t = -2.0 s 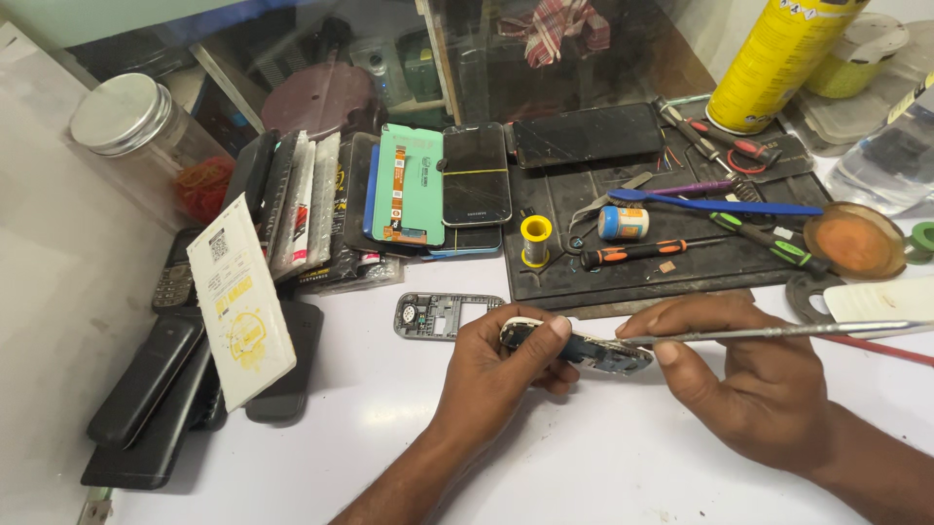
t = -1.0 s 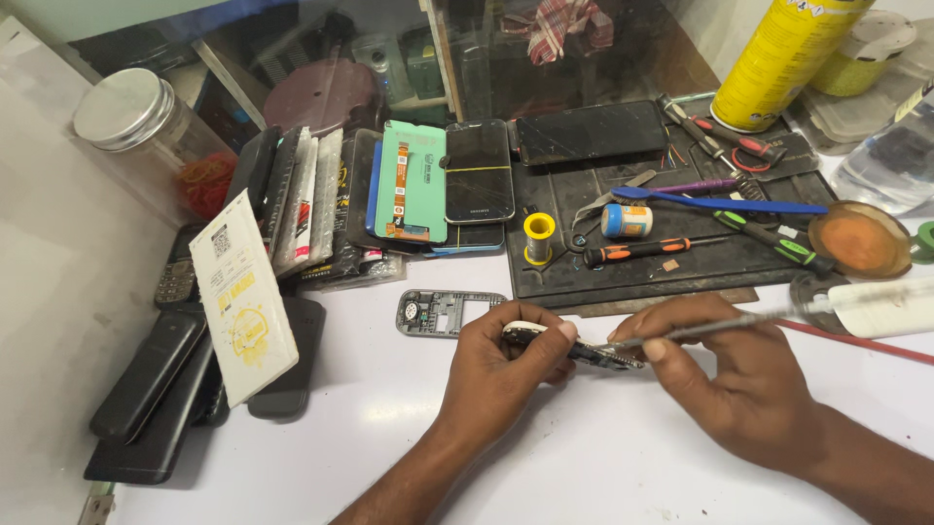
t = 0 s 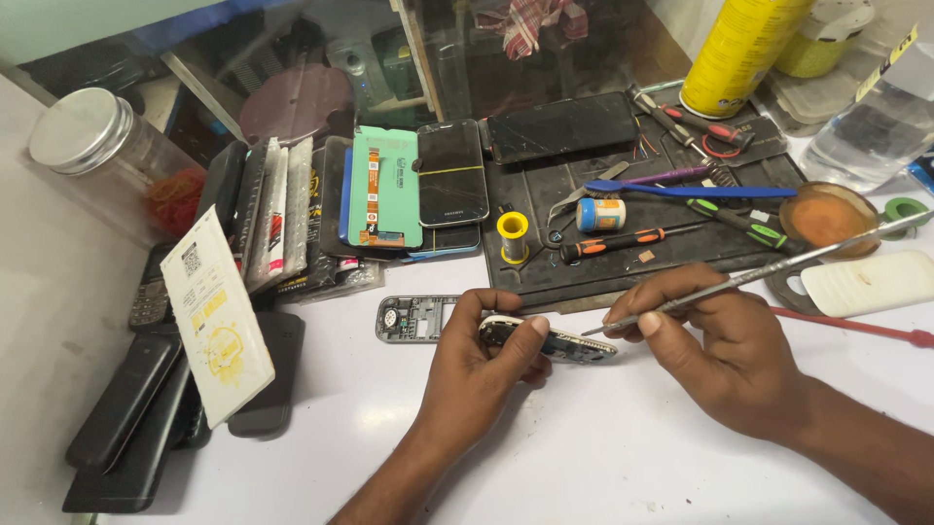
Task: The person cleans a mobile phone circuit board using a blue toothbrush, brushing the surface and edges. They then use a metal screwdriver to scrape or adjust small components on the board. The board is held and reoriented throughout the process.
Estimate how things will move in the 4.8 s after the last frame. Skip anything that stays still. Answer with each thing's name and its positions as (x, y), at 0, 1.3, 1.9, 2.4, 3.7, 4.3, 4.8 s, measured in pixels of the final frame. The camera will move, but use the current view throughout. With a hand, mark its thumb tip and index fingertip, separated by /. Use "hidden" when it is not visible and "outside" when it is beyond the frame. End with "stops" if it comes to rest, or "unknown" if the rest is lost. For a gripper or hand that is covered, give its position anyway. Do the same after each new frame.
phone circuit board in white housing: (550, 343) (559, 332) (549, 318) (550, 313) (561, 319) stops
long metal pry tool: (759, 271) (678, 264) (682, 251) (684, 251) (693, 255) stops
left hand: (539, 324)/(521, 308) (552, 320)/(532, 304) (555, 305)/(532, 290) stops
right hand: (649, 326)/(634, 311) (636, 306)/(636, 294) (613, 281)/(614, 269) (611, 280)/(612, 270) (628, 278)/(629, 277) stops

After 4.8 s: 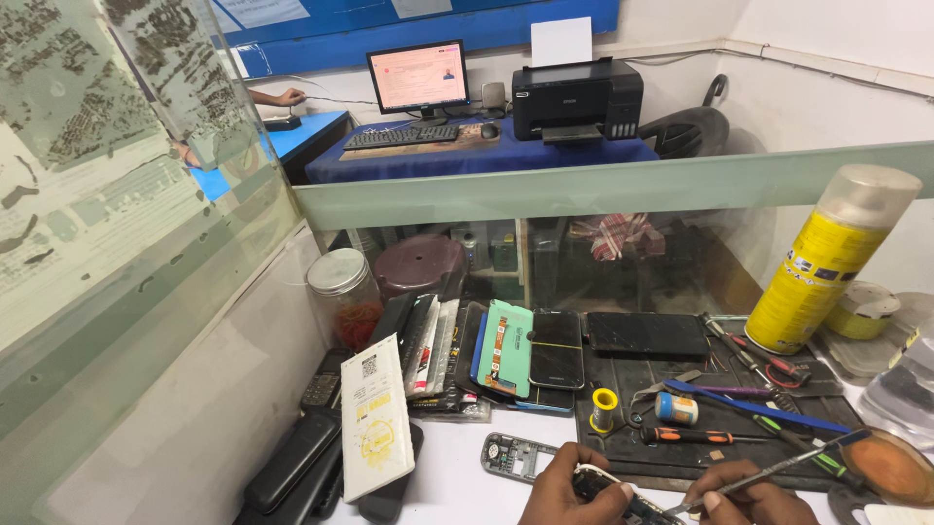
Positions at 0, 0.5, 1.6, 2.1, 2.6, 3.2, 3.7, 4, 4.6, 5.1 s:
long metal pry tool: (768, 470) (768, 469) (769, 470) (769, 470) (771, 470) (772, 470) (774, 470) (774, 472) (776, 472) (805, 478)
right hand: (696, 482)/(697, 476) (697, 483)/(698, 482) (694, 486)/(695, 485) (696, 484)/(696, 482) (695, 483)/(695, 477) (696, 485)/(698, 483) (698, 485)/(700, 484) (698, 486)/(699, 485) (708, 489)/(704, 486) (732, 519)/(720, 506)

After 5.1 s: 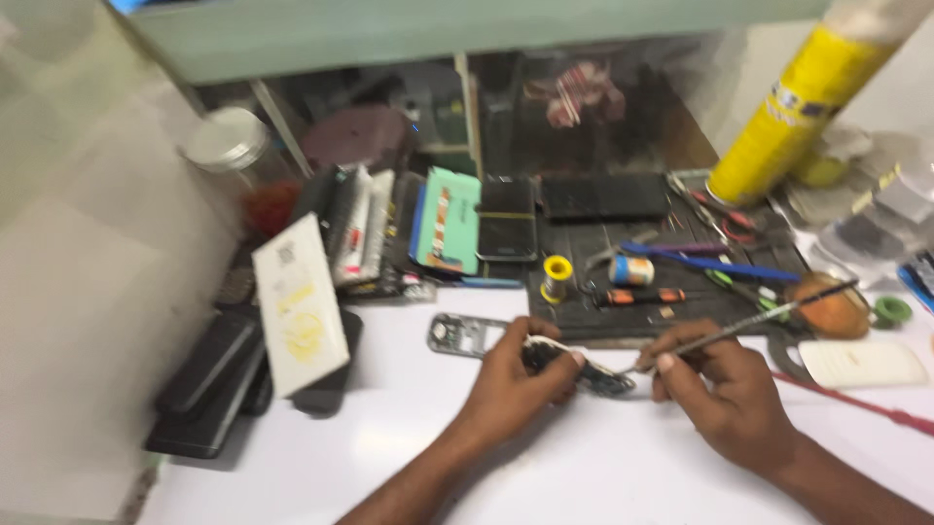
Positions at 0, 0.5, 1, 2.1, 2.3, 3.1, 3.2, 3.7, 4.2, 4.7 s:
phone circuit board in white housing: (579, 369) (570, 370) (561, 370) (557, 381) (560, 380) (562, 386) (561, 383) (554, 361) (532, 353) (534, 357)
long metal pry tool: (741, 327) (752, 335) (747, 347) (740, 374) (735, 374) (705, 335) (710, 345) (726, 340) (775, 376) (758, 373)
left hand: (576, 362)/(557, 341) (565, 358)/(550, 341) (556, 357)/(542, 342) (553, 370)/(537, 351) (555, 371)/(539, 352) (564, 390)/(543, 352) (563, 386)/(541, 350) (557, 356)/(533, 328) (523, 337)/(518, 326) (525, 341)/(519, 329)
right hand: (671, 368)/(661, 358) (669, 371)/(658, 358) (655, 377)/(644, 367) (637, 394)/(631, 373) (633, 394)/(624, 373) (624, 379)/(625, 370) (629, 383)/(625, 374) (673, 358)/(661, 340) (678, 384)/(671, 362) (660, 384)/(657, 364)

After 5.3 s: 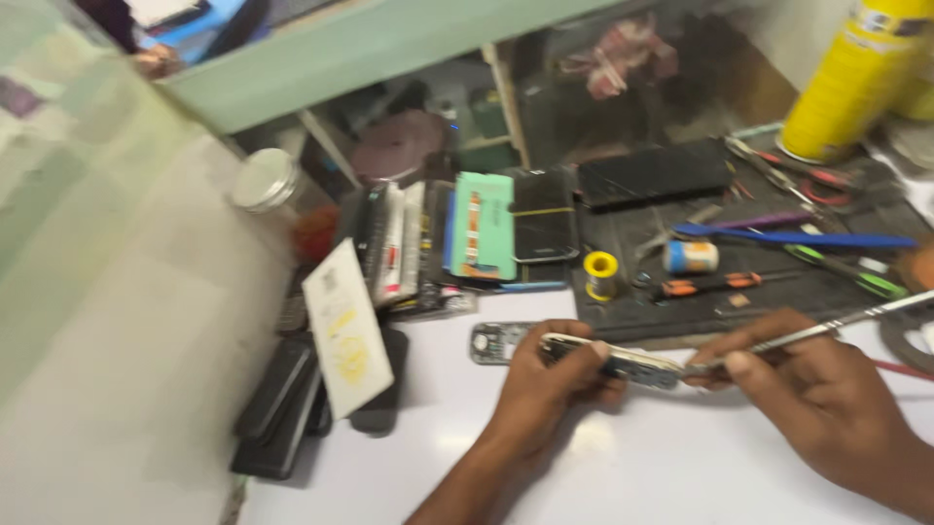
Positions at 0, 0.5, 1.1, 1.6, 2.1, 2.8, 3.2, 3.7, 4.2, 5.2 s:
phone circuit board in white housing: (610, 362) (617, 358) (634, 369) (625, 364) (628, 368) (647, 423) (654, 416) (657, 416) (658, 423) (622, 415)
long metal pry tool: (817, 331) (834, 312) (720, 312) (723, 311) (728, 305) (742, 277) (738, 282) (744, 280) (744, 280) (835, 291)
left hand: (597, 346)/(586, 331) (605, 350)/(593, 330) (631, 369)/(608, 326) (631, 386)/(610, 331) (629, 388)/(607, 329) (658, 420)/(669, 410) (662, 437)/(663, 398) (664, 436)/(660, 393) (666, 446)/(665, 401) (649, 442)/(635, 348)
right hand: (743, 370)/(724, 358) (774, 337)/(755, 331) (701, 399)/(713, 380) (691, 412)/(687, 378) (703, 401)/(750, 390) (708, 372)/(742, 369) (704, 384)/(742, 367) (704, 386)/(743, 364) (702, 392)/(738, 365) (772, 315)/(735, 310)

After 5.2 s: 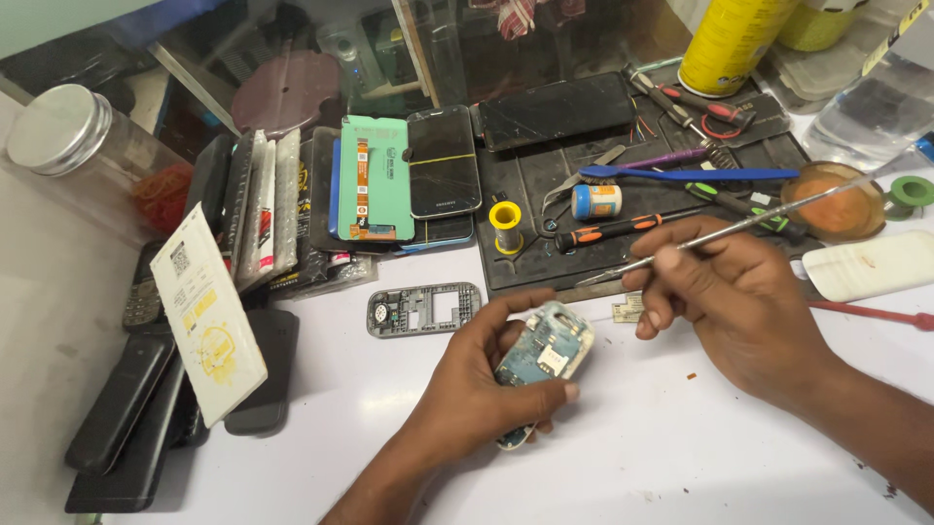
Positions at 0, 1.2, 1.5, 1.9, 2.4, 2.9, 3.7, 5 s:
phone circuit board in white housing: (540, 372) (531, 353) (531, 354) (525, 348) (504, 333) (510, 322) (517, 348) (525, 345)
long metal pry tool: (730, 229) (747, 320) (743, 358) (742, 348) (719, 376) (732, 329) (723, 404) (725, 357)
left hand: (566, 396)/(550, 302) (548, 375)/(539, 283) (548, 371)/(540, 285) (541, 359)/(527, 283) (525, 316)/(516, 295) (516, 313)/(513, 274) (554, 327)/(533, 317) (560, 333)/(537, 308)
right hand: (675, 257)/(642, 255) (640, 347)/(642, 330) (633, 362)/(645, 348) (640, 352)/(640, 331) (657, 352)/(642, 312) (710, 283)/(716, 236) (637, 413)/(615, 392) (635, 376)/(624, 361)

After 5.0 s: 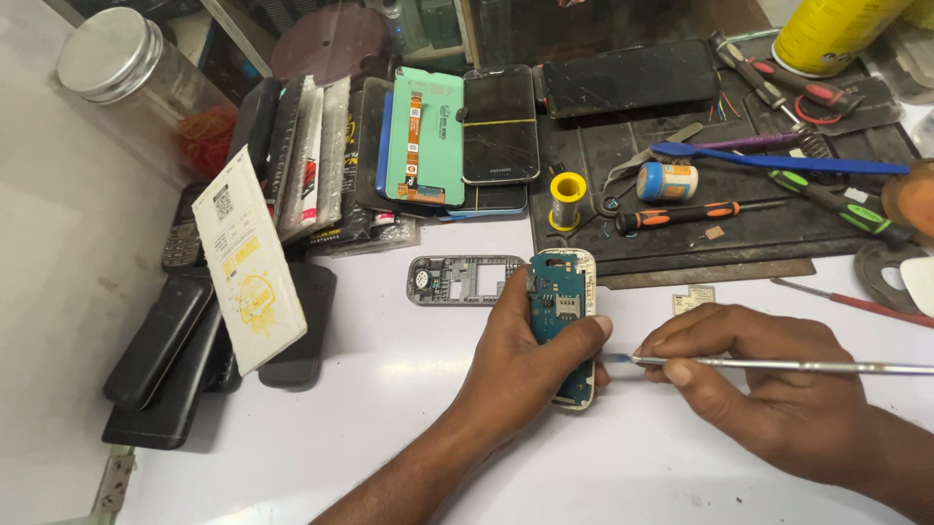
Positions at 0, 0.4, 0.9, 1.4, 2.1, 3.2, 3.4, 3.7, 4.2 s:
phone circuit board in white housing: (562, 328) (591, 346) (611, 362) (602, 362) (607, 355) (613, 336) (612, 335) (625, 331) (630, 329)
long metal pry tool: (781, 365) (787, 217) (750, 229) (752, 229) (749, 215) (696, 258) (694, 259) (703, 246) (710, 241)
left hand: (603, 320)/(577, 292) (625, 350)/(586, 298) (623, 403)/(609, 313) (610, 362)/(599, 316) (615, 384)/(609, 316) (608, 354)/(595, 297) (621, 368)/(595, 299) (620, 350)/(600, 298) (635, 352)/(603, 308)
right hand: (676, 373)/(665, 356) (725, 262)/(711, 319) (672, 363)/(712, 321) (661, 367)/(710, 316) (662, 347)/(707, 300) (635, 399)/(674, 332) (642, 397)/(670, 335) (662, 376)/(672, 322) (673, 373)/(688, 319)

